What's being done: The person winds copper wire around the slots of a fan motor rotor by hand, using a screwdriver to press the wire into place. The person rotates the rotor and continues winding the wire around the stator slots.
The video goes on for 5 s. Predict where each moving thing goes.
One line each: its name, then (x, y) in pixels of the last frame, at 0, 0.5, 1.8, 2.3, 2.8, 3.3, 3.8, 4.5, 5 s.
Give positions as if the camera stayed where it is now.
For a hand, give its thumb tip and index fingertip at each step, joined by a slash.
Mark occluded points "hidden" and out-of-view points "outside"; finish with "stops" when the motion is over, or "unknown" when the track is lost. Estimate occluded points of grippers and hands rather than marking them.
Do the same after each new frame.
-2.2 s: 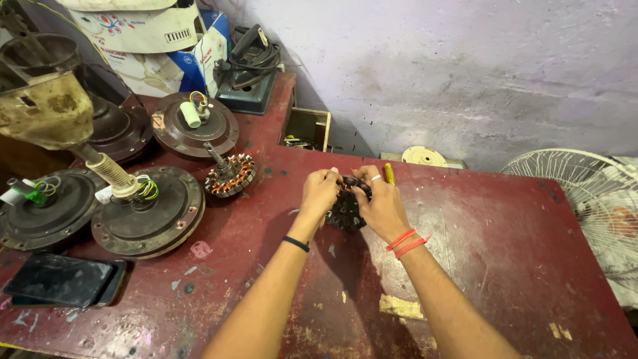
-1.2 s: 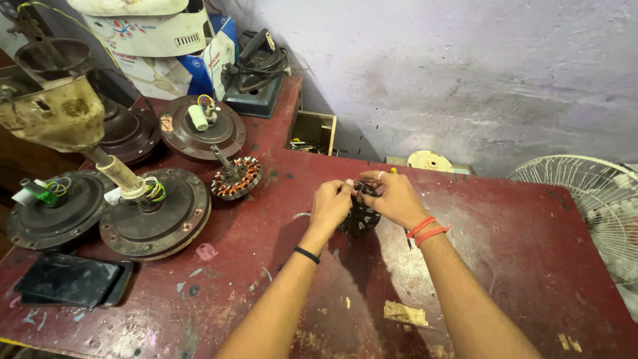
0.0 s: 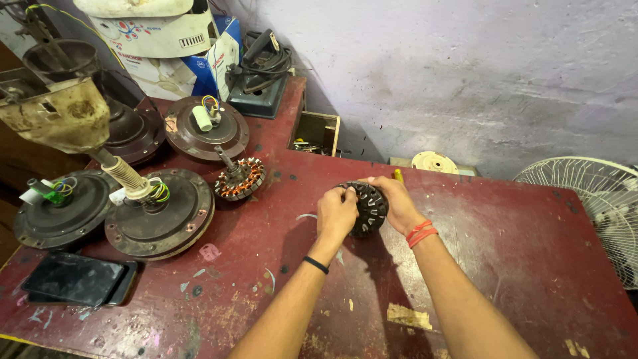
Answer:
left hand: (352, 188)/(355, 201) (350, 200)/(353, 215) (345, 250)/(351, 253) (356, 208)/(357, 217) (352, 228)/(353, 226) (355, 238)/(353, 242) (344, 197)/(346, 203) (344, 188)/(344, 196) (345, 189)/(346, 198)
right hand: (373, 180)/(359, 183) (362, 178)/(359, 189) (360, 200)/(372, 181) (362, 200)/(371, 187) (359, 201)/(365, 187) (351, 214)/(348, 202) (359, 204)/(366, 185) (357, 198)/(361, 180) (357, 197)/(352, 180)

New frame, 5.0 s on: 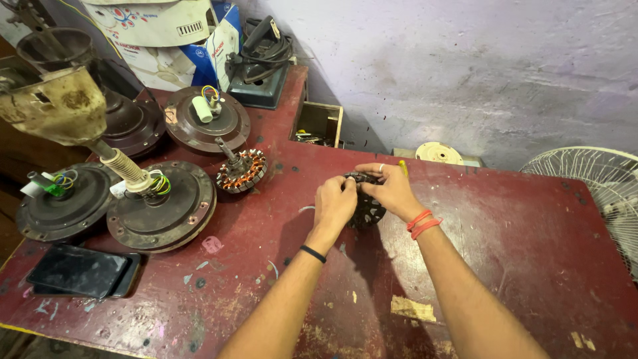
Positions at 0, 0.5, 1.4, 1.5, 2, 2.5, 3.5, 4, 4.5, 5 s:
left hand: (350, 177)/(350, 188) (352, 181)/(352, 190) (346, 208)/(351, 208) (344, 210)/(350, 209) (348, 218)/(355, 222) (355, 233)/(361, 237) (352, 181)/(358, 196) (350, 176)/(358, 193) (354, 181)/(359, 196) (352, 182)/(357, 198)
right hand: (361, 186)/(357, 168) (362, 188)/(355, 178) (368, 186)/(363, 188) (369, 186)/(364, 187) (371, 188)/(366, 184) (368, 190)/(370, 177) (367, 185)/(383, 166) (363, 188)/(367, 163) (364, 191)/(367, 165) (368, 194)/(364, 169)

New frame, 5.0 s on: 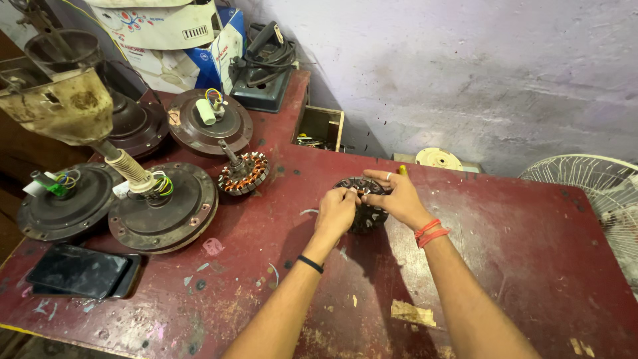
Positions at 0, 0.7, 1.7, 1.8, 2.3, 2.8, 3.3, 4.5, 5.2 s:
left hand: (353, 188)/(357, 204) (353, 189)/(358, 204) (348, 226)/(356, 228) (350, 227)/(358, 229) (346, 202)/(337, 186) (361, 195)/(357, 178) (361, 192)/(358, 176) (358, 188)/(362, 177) (363, 193)/(356, 180)
right hand: (368, 200)/(365, 175) (366, 202)/(360, 180) (369, 200)/(369, 187) (369, 200)/(370, 187) (368, 201)/(367, 188) (366, 195)/(367, 188) (365, 194)/(365, 188) (365, 197)/(365, 193) (346, 239)/(346, 244)

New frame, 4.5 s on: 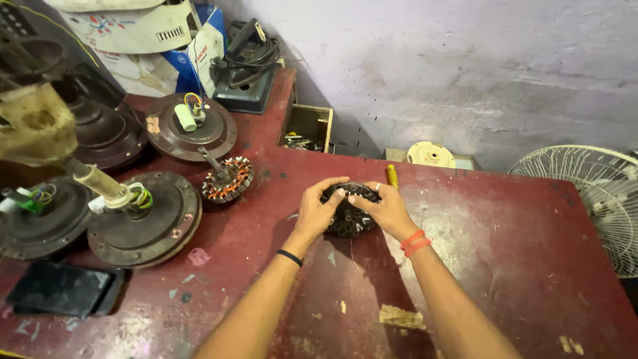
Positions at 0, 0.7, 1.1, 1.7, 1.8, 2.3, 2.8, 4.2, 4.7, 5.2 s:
left hand: (344, 192)/(348, 180) (350, 195)/(343, 183) (346, 193)/(340, 181) (338, 185)/(340, 181) (338, 185)/(340, 181) (343, 194)/(336, 179) (344, 195)/(335, 180) (329, 190)/(340, 202) (334, 196)/(344, 210) (334, 204)/(343, 217)
right hand: (352, 200)/(352, 195) (330, 243)/(330, 248) (386, 353)/(389, 339) (344, 208)/(339, 194) (342, 208)/(339, 198) (350, 201)/(349, 194) (355, 176)/(355, 173) (358, 175)/(351, 174) (351, 175)/(345, 183) (339, 173)/(340, 187)

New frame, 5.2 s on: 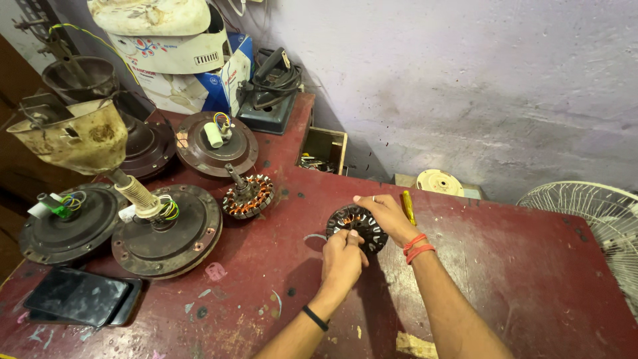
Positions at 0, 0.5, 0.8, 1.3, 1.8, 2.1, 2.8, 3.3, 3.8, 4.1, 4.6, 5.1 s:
thin copper wire: hidden hidden hidden hidden hidden hidden hidden (349, 269) (347, 268) (347, 270) (360, 232) (358, 248)
left hand: (355, 230)/(363, 243) (352, 243)/(361, 246) (354, 254)/(362, 256) (351, 260)/(359, 265) (353, 292)/(361, 303) (355, 322)/(359, 331) (352, 219)/(355, 234) (355, 220)/(356, 234) (354, 217)/(357, 236) (357, 223)/(357, 241) (364, 245)/(354, 264) (359, 267)/(342, 284)
right hand: (357, 199)/(357, 213) (364, 199)/(360, 213) (361, 222)/(360, 215) (363, 222)/(360, 216) (362, 223)/(365, 219) (359, 238)/(354, 222) (368, 224)/(373, 213) (368, 223)/(366, 203) (367, 219)/(372, 199) (364, 218)/(374, 199) (367, 219)/(375, 208) (367, 225)/(366, 222)

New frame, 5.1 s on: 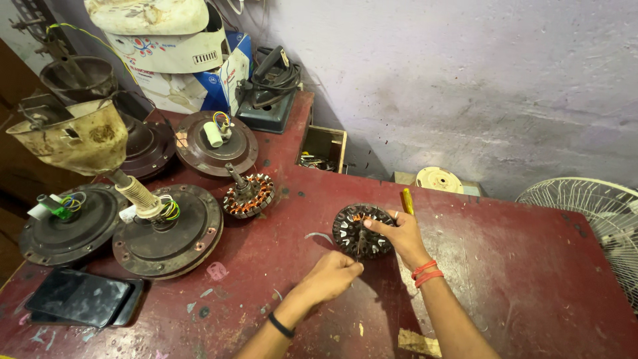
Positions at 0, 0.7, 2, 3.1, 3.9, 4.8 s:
thin copper wire: (359, 246) (358, 264) hidden hidden hidden hidden
left hand: (360, 266)/(343, 282) (352, 299)/(357, 304) (363, 222)/(359, 203) (364, 220)/(357, 205) (370, 217)/(370, 205) (369, 220)/(366, 205)
right hand: (368, 223)/(367, 220) (375, 219)/(371, 215) (369, 222)/(377, 192) (369, 220)/(380, 206) (360, 231)/(364, 237) unknown

